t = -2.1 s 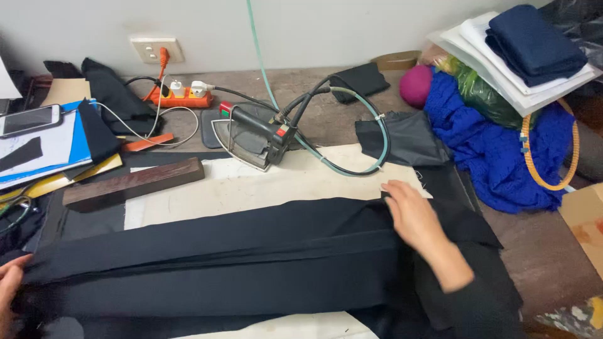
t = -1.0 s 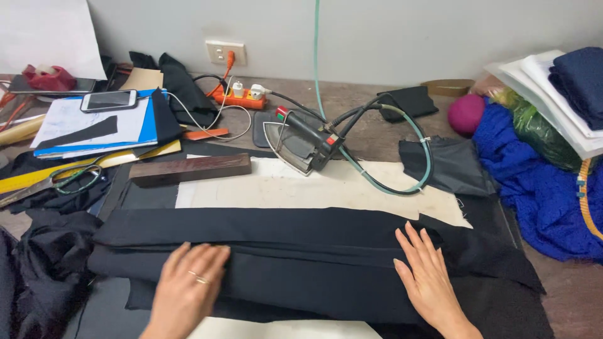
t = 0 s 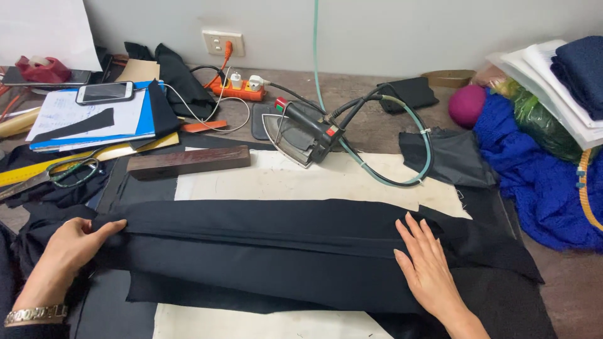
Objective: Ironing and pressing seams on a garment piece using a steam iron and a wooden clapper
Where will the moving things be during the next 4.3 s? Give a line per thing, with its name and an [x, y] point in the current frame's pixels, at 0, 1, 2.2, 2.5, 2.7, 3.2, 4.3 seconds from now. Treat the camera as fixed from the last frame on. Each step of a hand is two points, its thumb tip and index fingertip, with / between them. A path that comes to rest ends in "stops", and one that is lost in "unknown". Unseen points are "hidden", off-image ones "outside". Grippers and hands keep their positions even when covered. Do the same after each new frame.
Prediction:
long black garment piece: [287, 247] [282, 246] [282, 247] [285, 249] [289, 253] [259, 249] [272, 256]
steam iron: [301, 132] [301, 132] [301, 132] [301, 132] [301, 132] [298, 135] [449, 280]
left hand: [125, 222]/[98, 240] [118, 229]/[109, 240] [118, 225]/[113, 224] [119, 228]/[116, 234] [122, 231]/[124, 228] [123, 239]/[123, 235] [121, 226]/[121, 223]
right hand: [398, 253]/[398, 223] [398, 253]/[398, 223] [404, 276]/[406, 240] [443, 250]/[441, 228] [387, 178]/[384, 160] [276, 112]/[295, 111] [452, 281]/[477, 287]

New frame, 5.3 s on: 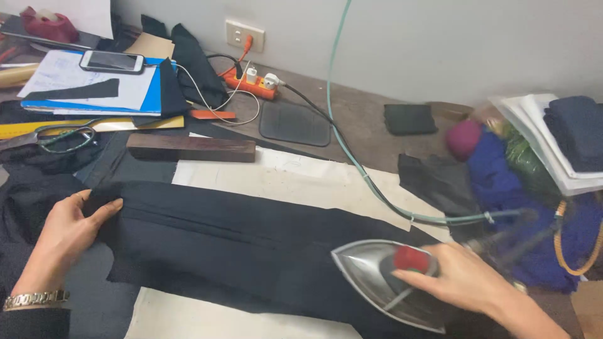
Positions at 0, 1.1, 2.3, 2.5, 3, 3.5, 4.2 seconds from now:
steam iron: [396, 281] [402, 287] [306, 264] [320, 267] [273, 251] [236, 245] [151, 224]
left hand: [120, 202]/[117, 203] [124, 223]/[144, 209] [189, 259]/[203, 219] [187, 258]/[204, 220] [164, 251]/[175, 213] [121, 242]/[127, 203] [98, 229]/[110, 203]
right hand: [395, 275]/[421, 283] [410, 287]/[418, 281] [305, 262]/[335, 265] [323, 265]/[349, 271] [271, 251]/[303, 252] [235, 246]/[270, 244] [146, 220]/[196, 217]

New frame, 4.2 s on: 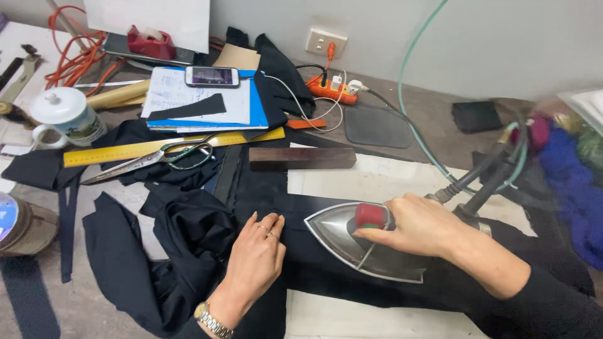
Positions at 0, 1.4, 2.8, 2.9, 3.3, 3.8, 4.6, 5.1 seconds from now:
steam iron: [369, 239] [551, 284] [430, 253] [415, 249] [384, 238] [355, 233] [363, 232] [364, 243]
wooden clapper: [302, 158] [302, 158] [302, 158] [302, 158] [302, 158] [302, 158] [298, 159] [198, 163]
left hand: [278, 241]/[283, 218] [270, 239]/[281, 227] [289, 222]/[284, 216] [288, 222]/[284, 217] [285, 220]/[284, 220] [276, 202]/[278, 204] [284, 178]/[276, 150] [199, 216]/[171, 187]
right hand: [356, 235]/[406, 232] [556, 279]/[573, 285] [426, 250]/[448, 248] [408, 244]/[431, 242] [406, 249]/[406, 226] [370, 248]/[386, 227] [370, 244]/[382, 224] [355, 247]/[383, 229]

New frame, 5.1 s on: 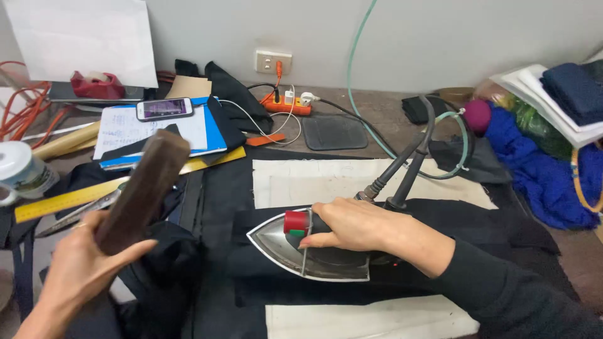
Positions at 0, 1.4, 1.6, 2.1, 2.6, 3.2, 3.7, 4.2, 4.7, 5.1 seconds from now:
steam iron: [311, 243] [497, 252] [494, 249] [466, 244] [466, 244] [489, 247] [548, 267] [523, 195] [360, 143] [361, 145]
wooden clapper: [141, 195] [308, 234] [305, 234] [307, 234] [290, 207] [302, 236] [378, 235] [452, 235] [391, 241] [417, 236]
left hand: [149, 247]/[118, 224] [317, 256]/[307, 221] [317, 258]/[302, 222] [316, 257]/[302, 225] [273, 233]/[262, 192] [312, 260]/[303, 220] [390, 258]/[380, 221] [467, 256]/[459, 217] [279, 258]/[262, 249] [448, 218]/[446, 224]
right hand: [301, 248]/[329, 225] [519, 249]/[523, 244] [515, 247]/[517, 241] [487, 247]/[498, 231] [487, 246]/[500, 232] [510, 247]/[517, 237] [572, 251]/[573, 256] [540, 174]/[556, 184] [356, 127]/[357, 121] [371, 130]/[366, 123]

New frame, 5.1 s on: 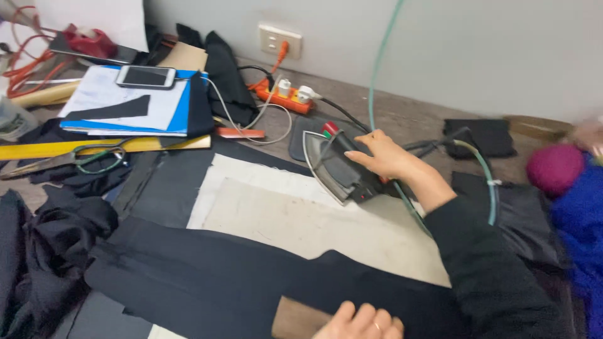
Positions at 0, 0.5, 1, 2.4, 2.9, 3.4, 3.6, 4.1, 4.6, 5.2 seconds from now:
wooden clapper: [334, 328] outside outside outside [231, 307] [188, 279] [172, 267] [146, 274] outside outside
left hand: [391, 321]/[388, 328] outside outside outside/[351, 323] [234, 337]/[258, 292] [189, 307]/[211, 264] [171, 292]/[190, 248] [152, 301]/[170, 255] [247, 282]/[250, 237] [232, 249]/[229, 220]
right hand: [351, 153]/[357, 140] outside outside outside outside/[422, 318] [375, 331]/[390, 298] [373, 330]/[389, 297] outside/[292, 275] outside/[354, 320] outside

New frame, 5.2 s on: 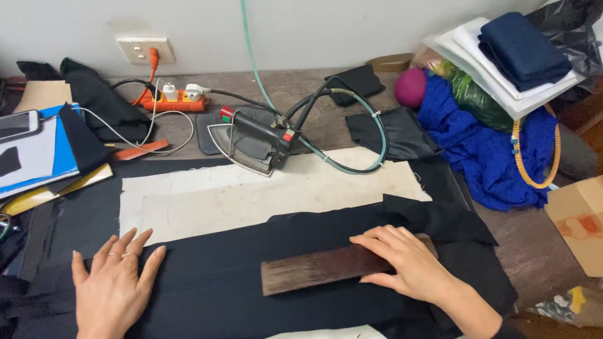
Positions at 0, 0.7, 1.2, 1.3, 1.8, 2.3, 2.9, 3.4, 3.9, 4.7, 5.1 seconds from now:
wooden clapper: [349, 263] [364, 299] [406, 254] [406, 256] [352, 260] [243, 269] [152, 290] [355, 264] [379, 268] [396, 252] [296, 266]
left hand: [163, 254]/[151, 231] [164, 253]/[153, 233] [163, 254]/[152, 234] [159, 255]/[148, 234] [167, 317]/[162, 283] [50, 330]/[40, 300] outside [125, 266]/[106, 239] [127, 266]/[109, 242] [128, 269]/[109, 244] [100, 275]/[96, 242]
right hand: [358, 282]/[350, 240] [366, 320]/[354, 281] [403, 276]/[390, 237] [399, 275]/[387, 236] [342, 281]/[329, 239] [236, 293]/[211, 249] [161, 307]/[110, 278] [352, 284]/[330, 247] [370, 290]/[362, 250] [383, 279]/[373, 234] [284, 294]/[265, 248]

